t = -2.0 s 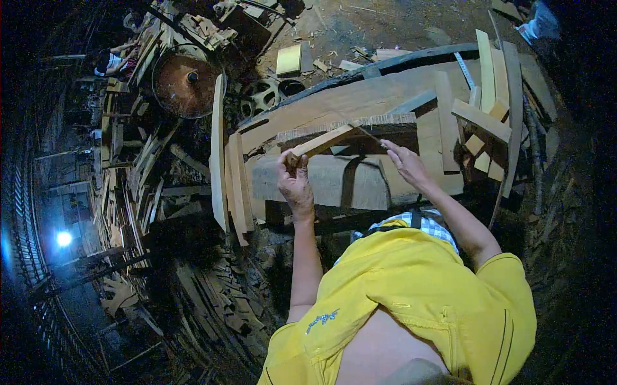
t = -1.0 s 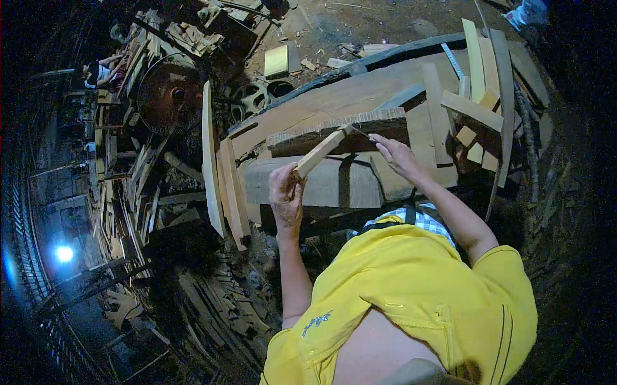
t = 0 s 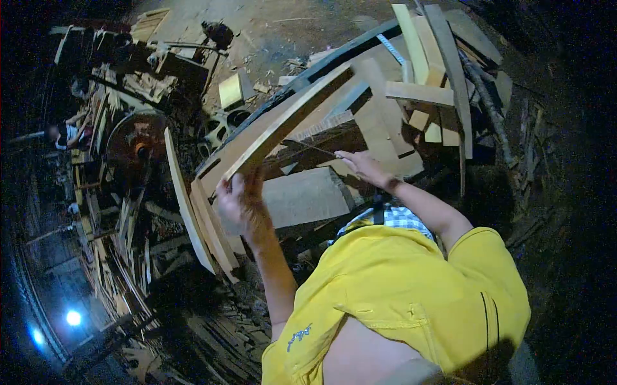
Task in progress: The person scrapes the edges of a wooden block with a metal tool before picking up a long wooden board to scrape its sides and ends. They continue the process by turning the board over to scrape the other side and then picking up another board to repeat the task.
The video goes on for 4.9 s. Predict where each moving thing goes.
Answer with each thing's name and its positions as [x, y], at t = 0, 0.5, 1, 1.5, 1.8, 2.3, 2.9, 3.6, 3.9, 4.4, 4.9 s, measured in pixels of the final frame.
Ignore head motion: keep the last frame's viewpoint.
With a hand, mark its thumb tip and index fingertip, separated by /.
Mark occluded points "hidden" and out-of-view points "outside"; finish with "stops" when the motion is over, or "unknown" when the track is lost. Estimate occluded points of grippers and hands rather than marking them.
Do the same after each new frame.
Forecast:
long metal file: [310, 146] [308, 148] [300, 146] [307, 142] [301, 147] [301, 139] [247, 223] [248, 180] [270, 156] [275, 144] [207, 233]
slim wooden block: [287, 122] [439, 92] [439, 87] stops
thick tapered wooden block: [211, 224] [211, 224] [211, 224] [211, 224] [210, 231] [171, 240] [229, 203] [226, 212] [225, 209] [226, 212] [234, 214]
left hand: [246, 171]/[236, 165] [431, 107]/[442, 119] [255, 210]/[264, 201] [223, 269]/[231, 261] [221, 267]/[221, 264] [159, 295]/[159, 296] [223, 242]/[186, 239] [224, 246]/[191, 249] [214, 249]/[185, 250] [208, 255]/[179, 251] [226, 255]/[194, 253]
right hand: [345, 161]/[339, 153] [345, 166]/[339, 155] [338, 163]/[333, 153] [342, 162]/[339, 152] [335, 166]/[333, 157] [336, 161]/[333, 153] [312, 228]/[283, 219] [296, 194]/[274, 182] [309, 169]/[293, 159] [314, 166]/[305, 153] [287, 235]/[258, 227]

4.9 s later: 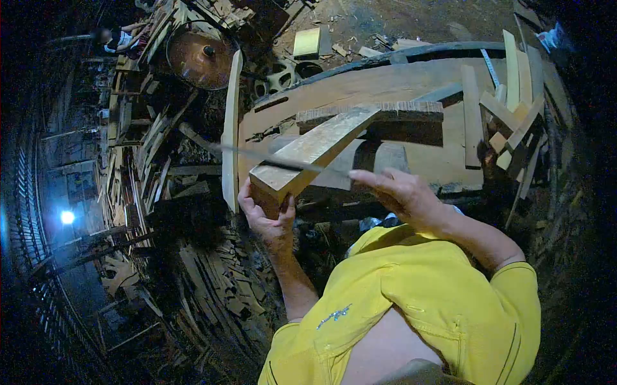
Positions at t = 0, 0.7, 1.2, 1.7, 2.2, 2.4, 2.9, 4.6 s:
long metal file: [284, 161] [385, 116] [277, 181] [363, 127] [369, 139] [288, 192] [380, 126] [422, 103]
thick tapered wooden block: [310, 152] [312, 156] [325, 161] [322, 161] [318, 171] [326, 172] [324, 169] [545, 141]
left hand: [290, 195]/[250, 180] [277, 199]/[241, 178] [312, 204]/[272, 186] [307, 203]/[265, 185] [289, 208]/[251, 189] [311, 213]/[275, 194] [306, 202]/[266, 189] [528, 190]/[542, 187]
right hand: [376, 196]/[355, 174] [410, 139]/[406, 126] [394, 199]/[372, 181] [406, 158]/[394, 140] [403, 153]/[395, 134] [386, 206]/[363, 187] [413, 157]/[405, 142] [454, 214]/[454, 216]

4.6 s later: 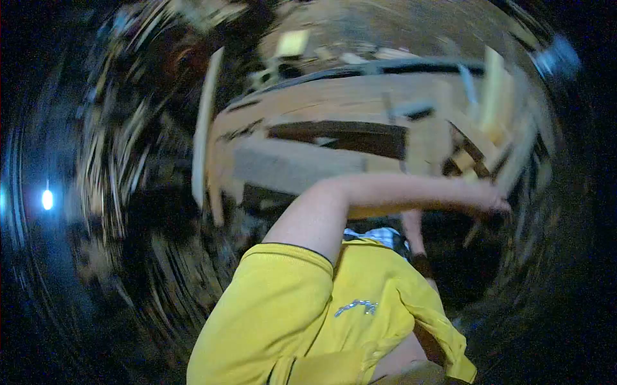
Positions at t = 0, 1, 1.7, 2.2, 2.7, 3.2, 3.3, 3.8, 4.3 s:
long metal file: [390, 116] [277, 141] [255, 136] [240, 117] [236, 144] [277, 151] [307, 157] [411, 173] [258, 228]
thick tapered wooden block: [516, 164] [510, 149] stops
long pale tapered board: [204, 125] [214, 134] [212, 140] [235, 152] [222, 159] [242, 161] [263, 161] [322, 155] [309, 166]
left hand: [487, 213]/[503, 212] [193, 196]/[195, 204] [180, 193]/[193, 198] [195, 204]/[206, 211] [189, 211]/[201, 212] [187, 227]/[199, 225] [198, 225]/[208, 223] [247, 211]/[259, 207] [242, 219]/[254, 211]
right hand: [412, 228]/[413, 229] [295, 182]/[301, 168] [269, 175]/[275, 163] [257, 144]/[259, 131] [251, 154]/[253, 145] [297, 183]/[300, 172] [326, 193]/[328, 181] [412, 209]/[412, 192] [307, 236]/[289, 229]

